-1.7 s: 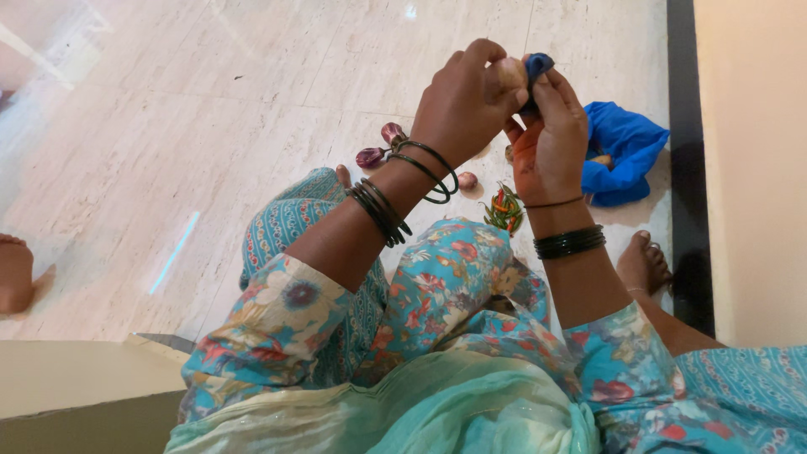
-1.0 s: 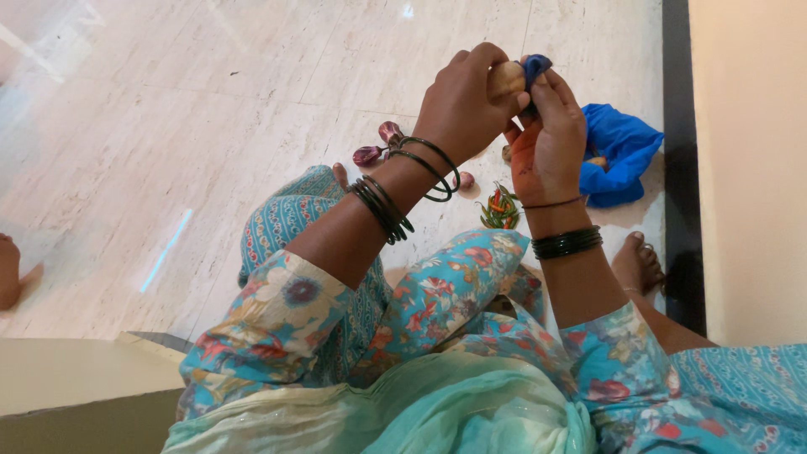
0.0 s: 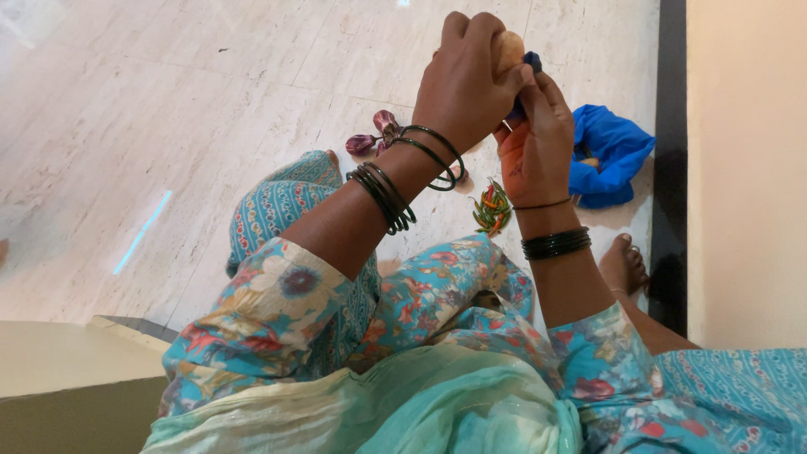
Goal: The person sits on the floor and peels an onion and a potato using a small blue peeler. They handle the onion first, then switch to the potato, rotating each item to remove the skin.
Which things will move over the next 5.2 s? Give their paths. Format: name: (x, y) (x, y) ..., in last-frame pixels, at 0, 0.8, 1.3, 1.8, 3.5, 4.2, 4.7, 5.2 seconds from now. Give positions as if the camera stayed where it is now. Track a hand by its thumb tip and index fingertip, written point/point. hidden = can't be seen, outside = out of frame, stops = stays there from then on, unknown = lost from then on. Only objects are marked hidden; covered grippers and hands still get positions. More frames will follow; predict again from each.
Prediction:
pale peach onion: (507, 52) (510, 71) (510, 56) (504, 51) (532, 151) (535, 122) (524, 124) (504, 117)
small dark blue peeler: (531, 66) (537, 71) (535, 69) (530, 67) (550, 152) (547, 117) (523, 115) (507, 118)
left hand: (525, 73)/(501, 36) (515, 88)/(498, 57) (522, 73)/(500, 33) (523, 71)/(504, 33) (437, 89)/(405, 71) (406, 167)/(400, 161) (392, 169)/(391, 165) (376, 178)/(371, 172)
right hand: (535, 77)/(520, 69) (544, 81)/(534, 67) (538, 83)/(527, 67) (534, 82)/(518, 69) (548, 141)/(541, 146) (534, 120)/(539, 112) (516, 122)/(516, 115) (506, 133)/(504, 118)

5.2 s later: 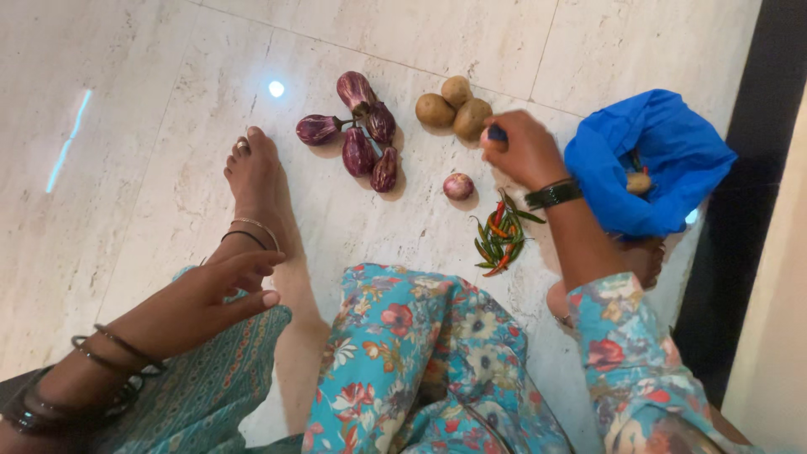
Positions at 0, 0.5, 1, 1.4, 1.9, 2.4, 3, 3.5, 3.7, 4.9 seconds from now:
pale peach onion: (492, 140) (480, 194) (480, 194) (480, 194) (480, 194) (480, 194) hidden hidden hidden hidden
small dark blue peeler: (497, 132) (615, 121) (625, 185) (623, 195) (635, 191) (588, 221) (584, 247) (439, 368) (458, 375) (472, 274)
oval brown potato: (638, 183) (628, 187) (618, 192) (609, 195) (597, 208) (585, 220) (533, 273) (395, 316) (413, 337) (435, 244)
left hand: (279, 298)/(282, 259) (306, 304)/(314, 256) (315, 309)/(326, 260) (383, 341)/(395, 283) (411, 366)/(421, 303) (417, 370)/(431, 306) (500, 360)/(488, 260) (405, 244)/(443, 198) (435, 266)/(456, 224) (476, 241)/(442, 173)
right hand: (492, 155)/(493, 131) (592, 127)/(605, 122) (611, 183)/(634, 181) (615, 195)/(619, 179) (629, 193)/(641, 175) (586, 225)/(593, 197) (549, 238)/(569, 179) (396, 401)/(404, 261) (508, 434)/(441, 250) (476, 323)/(471, 248)

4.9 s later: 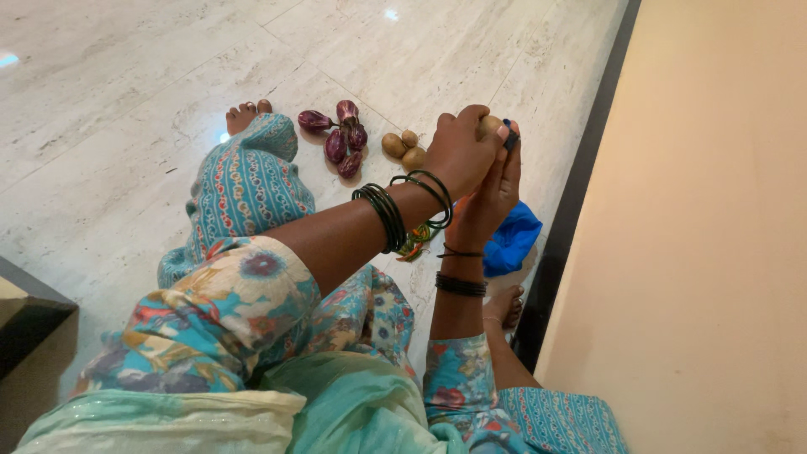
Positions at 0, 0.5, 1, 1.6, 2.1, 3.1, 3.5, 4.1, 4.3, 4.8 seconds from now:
small dark blue peeler: (509, 136) (511, 138) (515, 141) (540, 163) (503, 146) (517, 128) (507, 131) (500, 138) (514, 127) (494, 138)
oval brown potato: (490, 129) (491, 124) (498, 150) (498, 149) (490, 122) (504, 135) (494, 115) (485, 107) (496, 132) (484, 103)
left hand: (506, 133)/(487, 114) (509, 131)/(488, 109) (515, 153)/(498, 134) (514, 154)/(494, 132) (507, 127)/(486, 107) (514, 142)/(507, 111) (501, 120)/(491, 94) (507, 112)/(482, 86) (516, 136)/(496, 113) (495, 104)/(480, 80)
right hand: (506, 156)/(508, 130) (521, 159)/(513, 129) (525, 160)/(509, 133) (548, 163)/(561, 148) (515, 152)/(517, 130) (524, 142)/(522, 120) (501, 148)/(509, 124) (493, 158)/(506, 120) (507, 153)/(516, 124) (495, 155)/(501, 127)

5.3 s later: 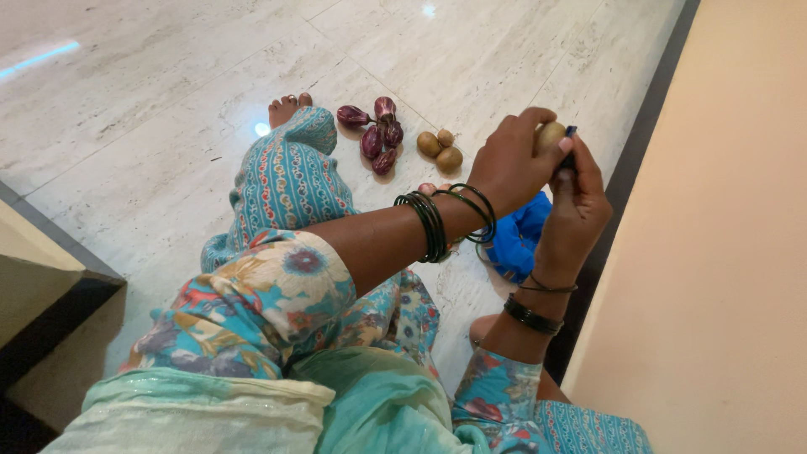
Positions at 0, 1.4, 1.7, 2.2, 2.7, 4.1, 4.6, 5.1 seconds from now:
small dark blue peeler: (569, 143) (589, 153) (562, 150) (576, 153) (573, 147) (583, 145) (554, 135) (562, 149)
oval brown potato: (551, 139) (568, 163) (549, 125) (560, 136) (554, 146) (559, 146) (536, 114) (548, 143)
left hand: (566, 141)/(550, 115) (577, 170)/(568, 136) (551, 127)/(541, 101) (560, 135)/(549, 115) (569, 151)/(552, 136) (575, 150)/(559, 124) (547, 123)/(531, 93) (554, 146)/(542, 119)
right hand: (565, 166)/(574, 135) (604, 173)/(594, 145) (571, 165)/(574, 140) (583, 167)/(581, 143) (574, 166)/(577, 147) (581, 166)/(584, 143) (546, 155)/(558, 132) (573, 156)/(564, 135)

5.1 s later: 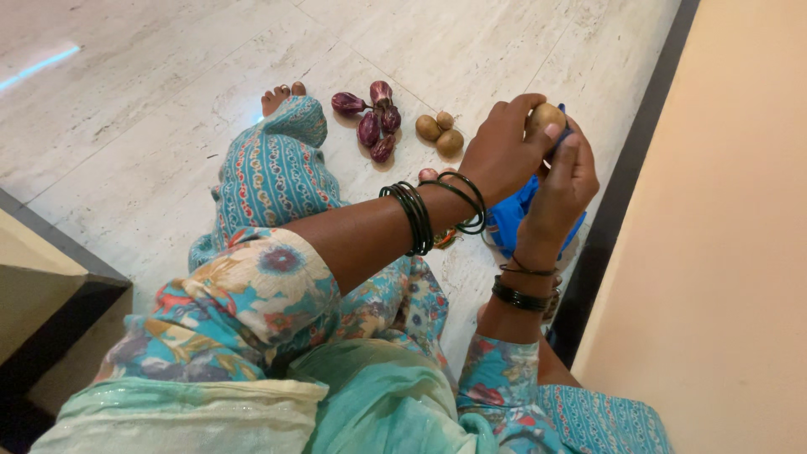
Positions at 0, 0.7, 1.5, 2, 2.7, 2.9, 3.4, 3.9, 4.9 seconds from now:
small dark blue peeler: (561, 129) (572, 125) (577, 133) (578, 133) (581, 124) (566, 119) (580, 124) (546, 122) (578, 133)
oval brown potato: (546, 122) (554, 136) (555, 115) (554, 129) (560, 114) (547, 102) (557, 121) (531, 96) (553, 133)
left hand: (553, 125)/(540, 97) (570, 143)/(553, 114) (562, 121)/(542, 87) (566, 130)/(545, 111) (568, 119)/(546, 103) (553, 111)/(533, 87) (563, 128)/(550, 99) (544, 99)/(522, 76) (565, 144)/(548, 110)
right hand: (573, 135)/(562, 113) (587, 143)/(576, 120) (583, 145)/(582, 116) (585, 146)/(583, 117) (574, 144)/(585, 112) (557, 139)/(572, 106) (576, 143)/(583, 110) (538, 139)/(551, 116) (577, 141)/(584, 121)

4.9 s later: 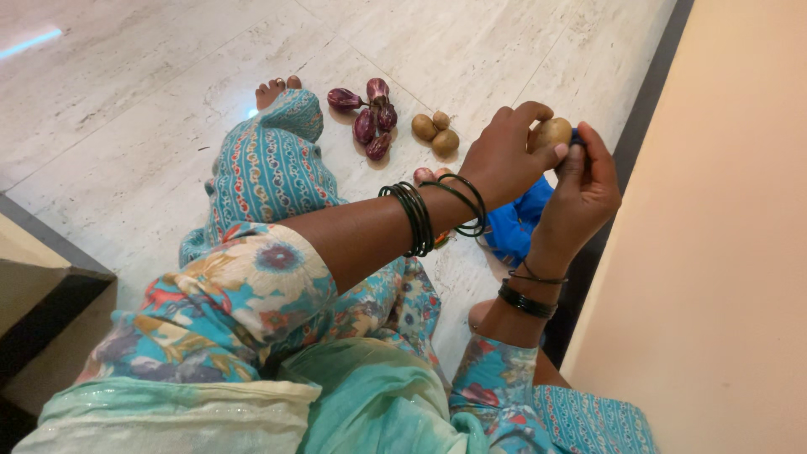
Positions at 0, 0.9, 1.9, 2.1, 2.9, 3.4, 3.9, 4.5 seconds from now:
small dark blue peeler: (576, 136) (566, 133) (560, 126) (572, 125) (571, 129) (595, 125) (613, 125) (621, 117)
oval brown potato: (551, 136) (547, 120) (544, 105) (553, 121) (554, 114) (572, 109) (587, 121) (588, 112)
left hand: (563, 147)/(546, 112) (557, 128)/(539, 100) (555, 110)/(537, 92) (564, 122)/(547, 110) (563, 122)/(548, 101) (574, 121)/(563, 92) (592, 131)/(581, 105) (592, 118)/(588, 100)
right hand: (575, 144)/(582, 124) (569, 144)/(568, 117) (553, 144)/(570, 112) (568, 146)/(580, 115) (568, 149)/(582, 116) (592, 145)/(606, 109) (616, 147)/(624, 110) (599, 151)/(617, 117)

